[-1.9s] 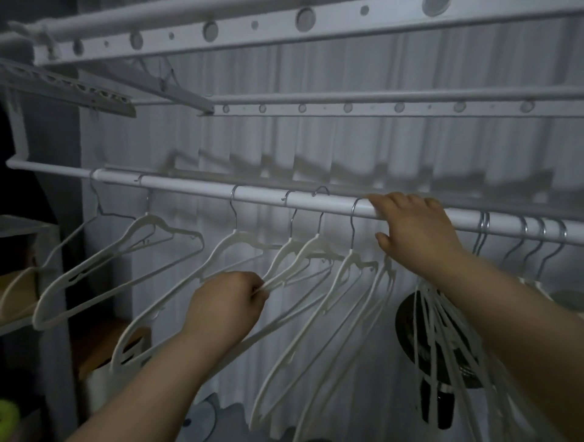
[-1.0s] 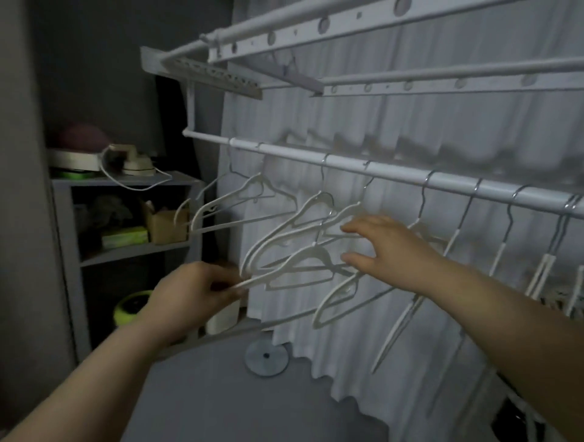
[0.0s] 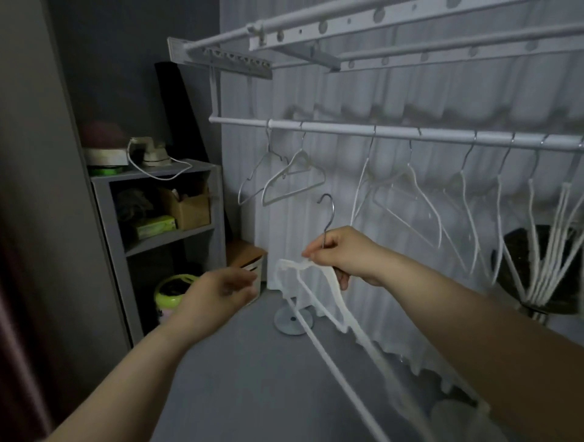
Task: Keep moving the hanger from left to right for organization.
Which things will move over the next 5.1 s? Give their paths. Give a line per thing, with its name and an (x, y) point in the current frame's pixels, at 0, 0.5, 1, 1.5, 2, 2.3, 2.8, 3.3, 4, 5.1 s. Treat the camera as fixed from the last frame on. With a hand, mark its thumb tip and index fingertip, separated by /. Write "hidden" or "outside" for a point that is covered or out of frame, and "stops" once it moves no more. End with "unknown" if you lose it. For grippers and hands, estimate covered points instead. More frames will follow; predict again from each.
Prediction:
white plastic hanger: (342, 333) (299, 298) (358, 291) (369, 271) (426, 199) (435, 204) stops
white plastic hanger: (411, 205) (411, 205) (411, 205) (411, 205) (411, 205) (411, 205) (411, 205) (390, 185) (401, 184) (294, 223)
left hand: (258, 282)/(259, 271) (301, 307)/(305, 285) (344, 288)/(361, 282) (353, 262)/(369, 253) (422, 187)/(436, 177) (435, 193)/(437, 183) (413, 168)/(407, 169) (365, 188)/(359, 190) (374, 186)/(374, 196) (235, 227)/(246, 223)
right hand: (308, 255)/(300, 256) (305, 234)/(305, 251) (421, 202)/(412, 201) (412, 193)/(402, 189) (479, 162)/(481, 127) (478, 162)/(479, 127) (476, 179)/(477, 144) (473, 172)/(475, 141) (477, 163)/(475, 140) (292, 193)/(297, 193)

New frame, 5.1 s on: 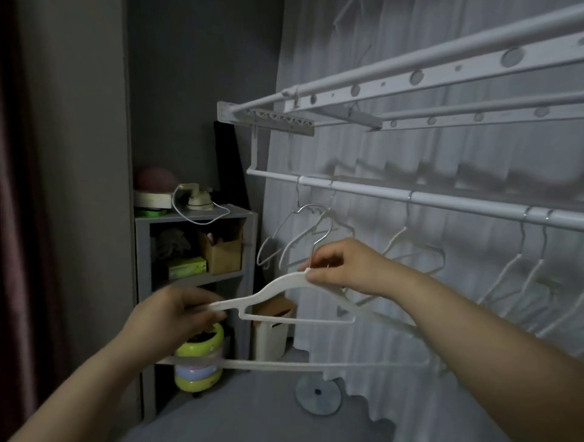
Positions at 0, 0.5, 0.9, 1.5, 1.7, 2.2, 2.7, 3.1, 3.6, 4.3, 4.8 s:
white plastic hanger: (292, 319) (273, 366) (250, 350) (363, 376) (411, 338) (453, 285) (459, 301) (441, 291) hidden hidden hidden
white plastic hanger: (315, 232) (315, 232) (315, 232) (315, 232) (315, 232) (315, 232) (315, 232) (315, 232) (314, 239) (312, 251) (257, 269)
left hand: (223, 311)/(231, 312) (198, 313)/(211, 308) (243, 355)/(253, 337) (357, 358)/(373, 355) (409, 324)/(417, 308) (465, 260)/(459, 248) (480, 274)/(453, 264) (348, 223)/(345, 213) (301, 236)/(301, 242) (293, 240)/(294, 244) (209, 261)/(213, 269)
right hand: (299, 274)/(302, 277) (257, 281)/(250, 287) (272, 278)/(267, 293) (498, 285)/(497, 259) (539, 273)/(539, 227) (552, 247)/(547, 200) (536, 244)/(536, 202) (440, 215)/(443, 182) (424, 212)/(433, 189) (357, 213)/(366, 211) (265, 242)/(267, 241)

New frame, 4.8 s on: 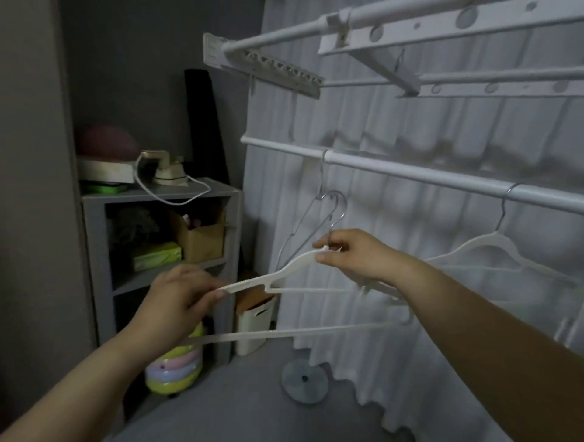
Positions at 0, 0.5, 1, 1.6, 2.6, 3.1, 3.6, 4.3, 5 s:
white plastic hanger: (301, 296) (291, 370) (303, 312) (347, 231) (350, 234) (352, 236) (352, 236) (352, 236) (309, 214)
thin white wire hanger: (306, 228) (306, 228) (306, 228) (306, 228) (290, 212) (235, 185) (226, 188) stops
left hand: (232, 292)/(231, 297) (234, 339)/(227, 314) (288, 311)/(306, 296) (334, 219)/(343, 203) (277, 205)/(282, 207) (227, 186)/(232, 191) (221, 183)/(224, 182) (318, 209)/(326, 198) (287, 208)/(294, 208)
right hand: (310, 253)/(307, 249) (276, 294)/(269, 275) (320, 243)/(317, 256) (364, 171)/(367, 178) (330, 176)/(332, 163) (323, 179)/(325, 152) (317, 175)/(326, 153) (371, 164)/(391, 161) (369, 182)/(379, 162)

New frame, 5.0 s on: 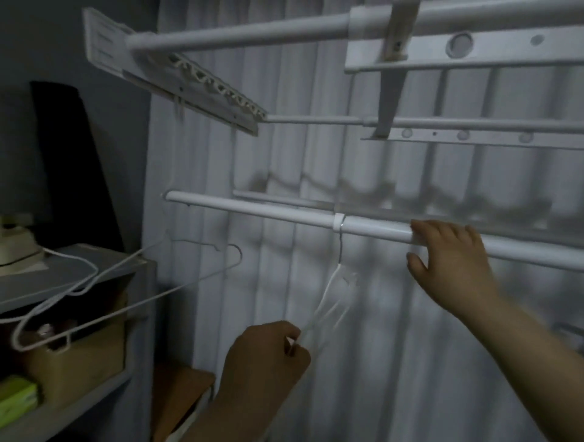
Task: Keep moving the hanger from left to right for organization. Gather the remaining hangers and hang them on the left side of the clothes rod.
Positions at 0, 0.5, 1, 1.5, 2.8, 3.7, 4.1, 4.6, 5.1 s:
white plastic hanger: hidden hidden hidden hidden hidden outside outside (369, 365) (335, 341)
white plastic hanger: (324, 319) (275, 308) (194, 285) (170, 282) (159, 286) stops
white plastic hanger: (582, 379) (582, 379) (582, 379) (582, 379) (582, 379) (566, 414) (409, 377) (297, 337) (320, 323)
left hand: (300, 326)/(307, 320) (244, 294)/(252, 294) (162, 288)/(170, 290) (138, 285)/(149, 279) (371, 369)/(389, 371) outside (501, 408)/(474, 351) (303, 338)/(303, 298) (290, 324)/(304, 281)
right hand: (410, 259)/(416, 229) (316, 223)/(321, 186) (306, 233)/(323, 222) (325, 237)/(340, 220) outside outside outside (369, 353)/(359, 328) (334, 335)/(328, 314)

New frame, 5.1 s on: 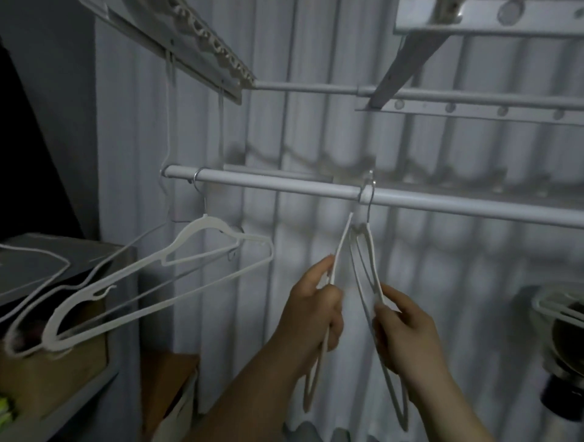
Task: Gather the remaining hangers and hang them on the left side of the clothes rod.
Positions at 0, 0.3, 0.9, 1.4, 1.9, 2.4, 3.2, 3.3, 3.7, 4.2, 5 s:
white plastic hanger: (376, 305) (332, 295) (246, 291) (217, 291) (282, 299) (264, 302) (247, 307) (244, 305) (248, 302) (245, 302) (284, 305)
white plastic hanger: (178, 272) (178, 272) (178, 272) (178, 272) (178, 272) (178, 272) (178, 272) (169, 273) (179, 273) (189, 274) (195, 277)
white plastic hanger: (333, 292) (278, 290) (220, 292) (200, 290) (222, 286) (230, 291) (203, 288) stops
left hand: (334, 294)/(340, 252) (282, 290)/(290, 249) (222, 295)/(232, 262) (203, 286)/(206, 253) (218, 296)/(224, 259) (233, 285)/(231, 264) (153, 272)/(144, 244) (152, 277)/(154, 271) (158, 278)/(158, 296) (168, 277)/(172, 286) (211, 261)/(204, 244)
right hand: (374, 300)/(366, 281) (348, 293)/(343, 274) (288, 288)/(280, 271) (260, 285)/(250, 267) (308, 294)/(303, 275) (287, 292)/(284, 275) (281, 293)/(278, 276) (280, 293)/(276, 276) (283, 292)/(279, 275) (282, 292)/(278, 275) (315, 285)/(315, 276)

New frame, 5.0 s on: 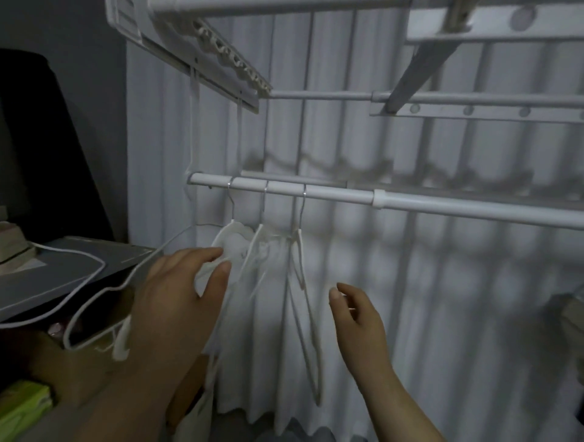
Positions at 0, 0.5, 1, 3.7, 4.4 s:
white plastic hanger: hidden outside outside (324, 293) (332, 295)
white plastic hanger: hidden outside outside (387, 320) (390, 322)
left hand: (235, 262)/(227, 247) outside outside (309, 322)/(297, 299) (324, 326)/(305, 301)
right hand: (331, 287)/(331, 279) outside outside (381, 290)/(377, 274) (387, 292)/(379, 277)

